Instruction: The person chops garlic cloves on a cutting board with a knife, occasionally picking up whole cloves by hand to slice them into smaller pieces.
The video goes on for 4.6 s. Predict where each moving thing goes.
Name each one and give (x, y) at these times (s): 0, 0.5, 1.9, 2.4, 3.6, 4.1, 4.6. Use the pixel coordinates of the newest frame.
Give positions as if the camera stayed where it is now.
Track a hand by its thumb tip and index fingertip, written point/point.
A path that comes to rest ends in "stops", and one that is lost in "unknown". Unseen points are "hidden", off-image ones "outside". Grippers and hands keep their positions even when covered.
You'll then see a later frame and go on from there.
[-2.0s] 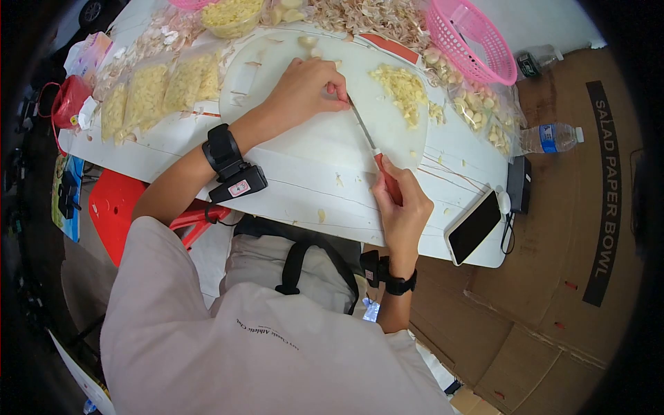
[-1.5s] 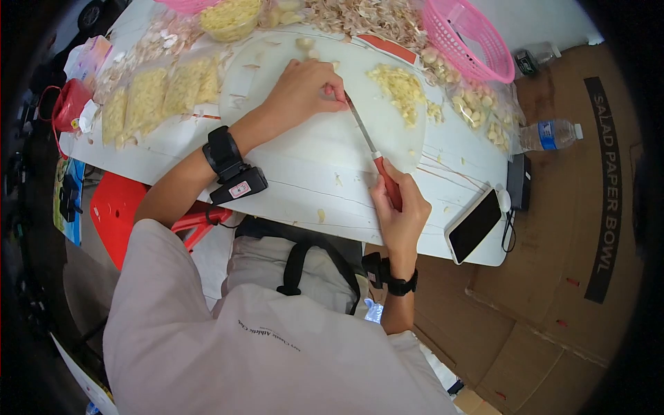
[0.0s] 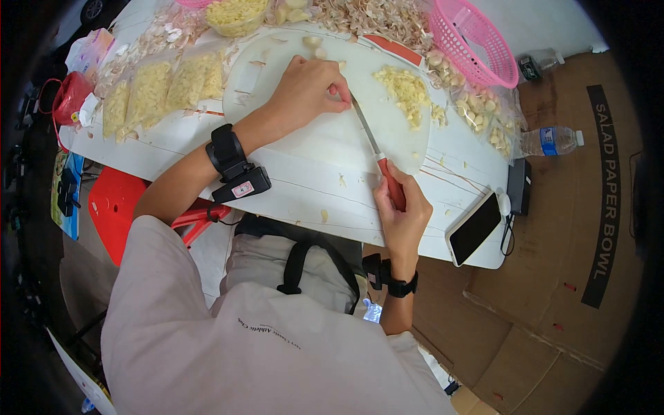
red-handled knife: (380, 155) (379, 156) (377, 155) (382, 156) (384, 156) (410, 151) (412, 152)
left hand: (343, 107)/(340, 101) (343, 107)/(340, 101) (342, 105)/(339, 97) (345, 106)/(343, 100) (342, 105)/(343, 99) (328, 76)/(341, 67) (329, 79)/(336, 71)
right hand: (379, 181)/(390, 165) (379, 182)/(389, 166) (378, 179)/(385, 166) (383, 181)/(393, 166) (384, 181)/(394, 166) (406, 175)/(415, 162) (409, 175)/(421, 162)

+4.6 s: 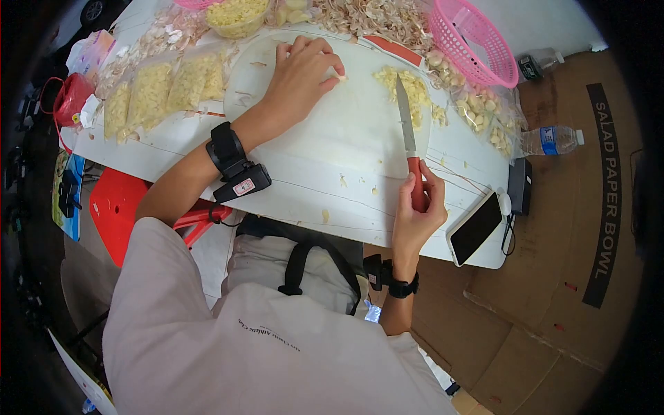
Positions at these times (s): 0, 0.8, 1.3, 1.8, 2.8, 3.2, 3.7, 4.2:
red-handled knife: (412, 153) (385, 157) (381, 155) (383, 157) (380, 154) stops
peeled garlic clove: (340, 77) (359, 106) (359, 107) (359, 107) (357, 107) stops
left hand: (329, 80)/(336, 71) (350, 110)/(350, 105) (349, 110)/(349, 106) (350, 110)/(348, 105) (349, 109)/(345, 103) stops
right hand: (410, 175)/(421, 162) (385, 181)/(394, 166) (381, 182)/(388, 163) (383, 182)/(390, 167) (380, 178)/(386, 161) stops

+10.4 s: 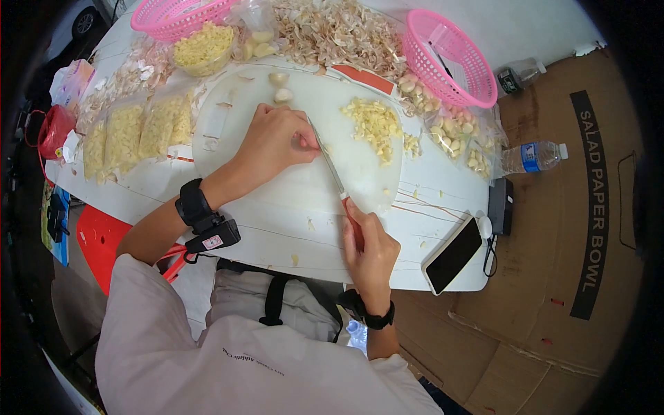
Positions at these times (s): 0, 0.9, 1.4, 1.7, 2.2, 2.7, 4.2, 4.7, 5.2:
red-handled knife: (343, 195) (346, 196) (348, 198) (348, 196) (348, 192) (368, 188) (347, 194) (345, 190) (347, 196)
right hand: (345, 221)/(348, 201) (347, 220)/(352, 202) (351, 222)/(355, 205) (351, 222)/(356, 206) (352, 217)/(357, 201) (367, 212)/(373, 197) (348, 218)/(355, 201) (344, 216)/(353, 198) (348, 221)/(356, 202)

